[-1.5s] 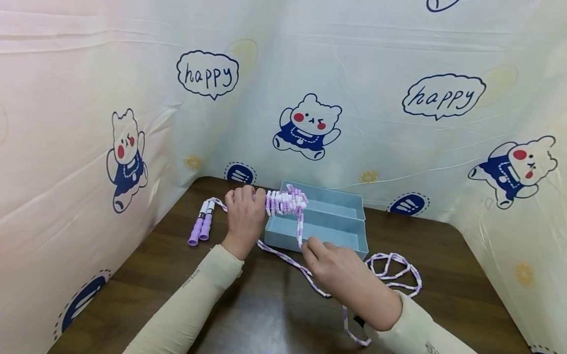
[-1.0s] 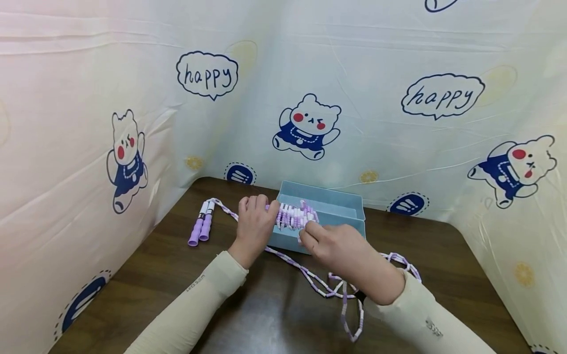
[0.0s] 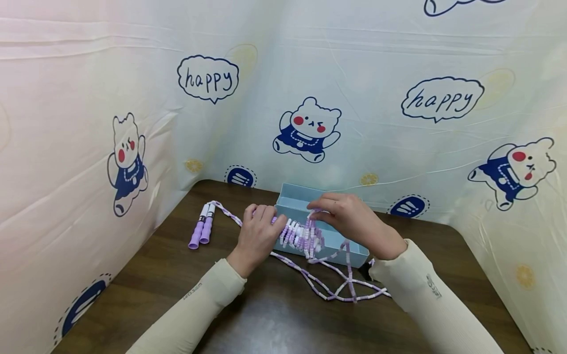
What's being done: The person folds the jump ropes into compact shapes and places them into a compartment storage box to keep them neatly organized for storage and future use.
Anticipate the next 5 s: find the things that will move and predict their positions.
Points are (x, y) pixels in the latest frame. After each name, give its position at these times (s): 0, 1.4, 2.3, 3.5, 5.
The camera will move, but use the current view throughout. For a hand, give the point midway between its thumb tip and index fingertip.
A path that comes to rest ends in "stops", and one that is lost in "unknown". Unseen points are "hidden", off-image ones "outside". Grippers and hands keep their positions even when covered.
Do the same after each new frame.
purple and white beaded jump rope: (297, 235) (297, 246) (290, 222) (290, 195) (297, 203)
left hand: (273, 223) (276, 224) (270, 213) (262, 192) (268, 198)
right hand: (302, 218) (294, 220) (297, 237) (284, 246) (282, 269)

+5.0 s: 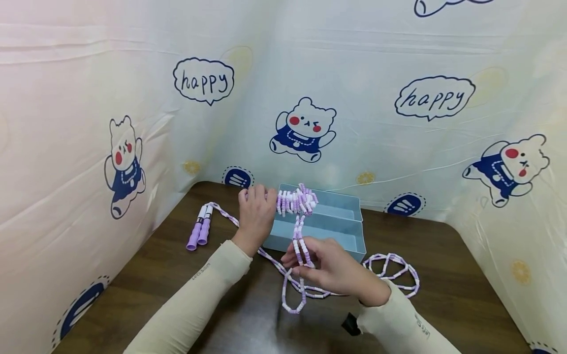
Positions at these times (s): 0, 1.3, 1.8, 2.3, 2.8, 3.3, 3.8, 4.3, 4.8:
purple and white beaded jump rope: (293, 202) (306, 240) (308, 252) (311, 260) (312, 251) (307, 241) (296, 217) (294, 203) (295, 196)
left hand: (265, 198) (281, 226) (286, 234) (289, 239) (290, 231) (287, 220) (276, 203) (273, 195) (272, 190)
right hand: (279, 267) (307, 208) (312, 196) (318, 196) (324, 197) (323, 204) (319, 211) (309, 219) (293, 231)

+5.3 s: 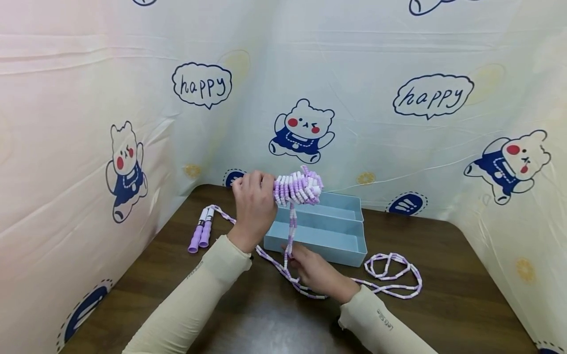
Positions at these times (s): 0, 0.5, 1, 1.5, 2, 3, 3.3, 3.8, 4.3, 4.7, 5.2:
purple and white beaded jump rope: (293, 189) (288, 189) (288, 195) (294, 206) (296, 223) (312, 242) (314, 241) (309, 231) (304, 213) (298, 200) (298, 192)
left hand: (266, 182) (259, 183) (260, 191) (267, 200) (274, 213) (287, 224) (289, 221) (286, 215) (280, 202) (275, 193) (272, 186)
right hand: (278, 256) (275, 273) (274, 280) (283, 278) (294, 233) (319, 179) (324, 190) (318, 207) (310, 215) (306, 208) (297, 210)

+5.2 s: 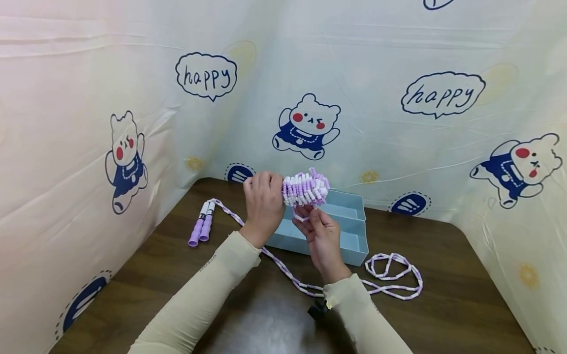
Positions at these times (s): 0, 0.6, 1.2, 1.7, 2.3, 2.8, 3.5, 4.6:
purple and white beaded jump rope: (302, 189) (299, 184) (307, 179) (312, 183) (322, 179) (330, 181) (331, 187) (328, 190)
left hand: (276, 182) (269, 187) (284, 197) (290, 202) (298, 207) (288, 215) (268, 211) (265, 217)
right hand: (301, 208) (296, 202) (305, 190) (309, 189) (320, 181) (330, 179) (331, 185) (323, 187)

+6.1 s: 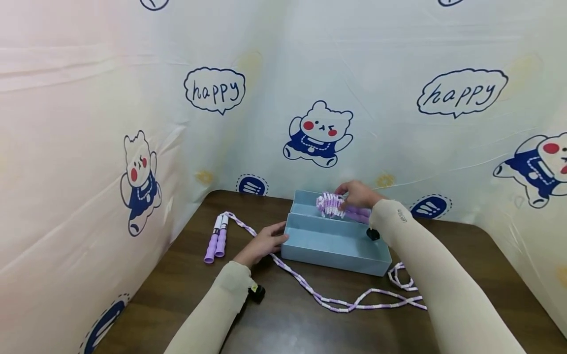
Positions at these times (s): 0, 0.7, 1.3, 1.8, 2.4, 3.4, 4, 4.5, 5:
right hand: (328, 203) (328, 211) (328, 212) (329, 210) (340, 212) (343, 227) (340, 259) (333, 276) (325, 277)

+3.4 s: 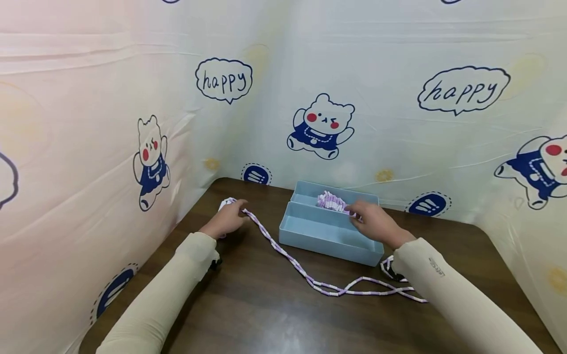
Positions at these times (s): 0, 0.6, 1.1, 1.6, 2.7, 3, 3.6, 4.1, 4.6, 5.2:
purple and white beaded jump rope: (312, 281) (310, 280) (309, 281) (309, 281) (292, 259) (292, 259) (288, 256) (291, 243) (307, 244) (334, 227)
left hand: (239, 210) (218, 211) (215, 222) (210, 221) (249, 212) (261, 221) (258, 218) (252, 212) (262, 213) (267, 211)
right hand: (339, 217) (335, 245) (327, 261) (320, 261) (289, 213) (287, 210) (292, 211) (304, 217) (322, 220) (335, 230)

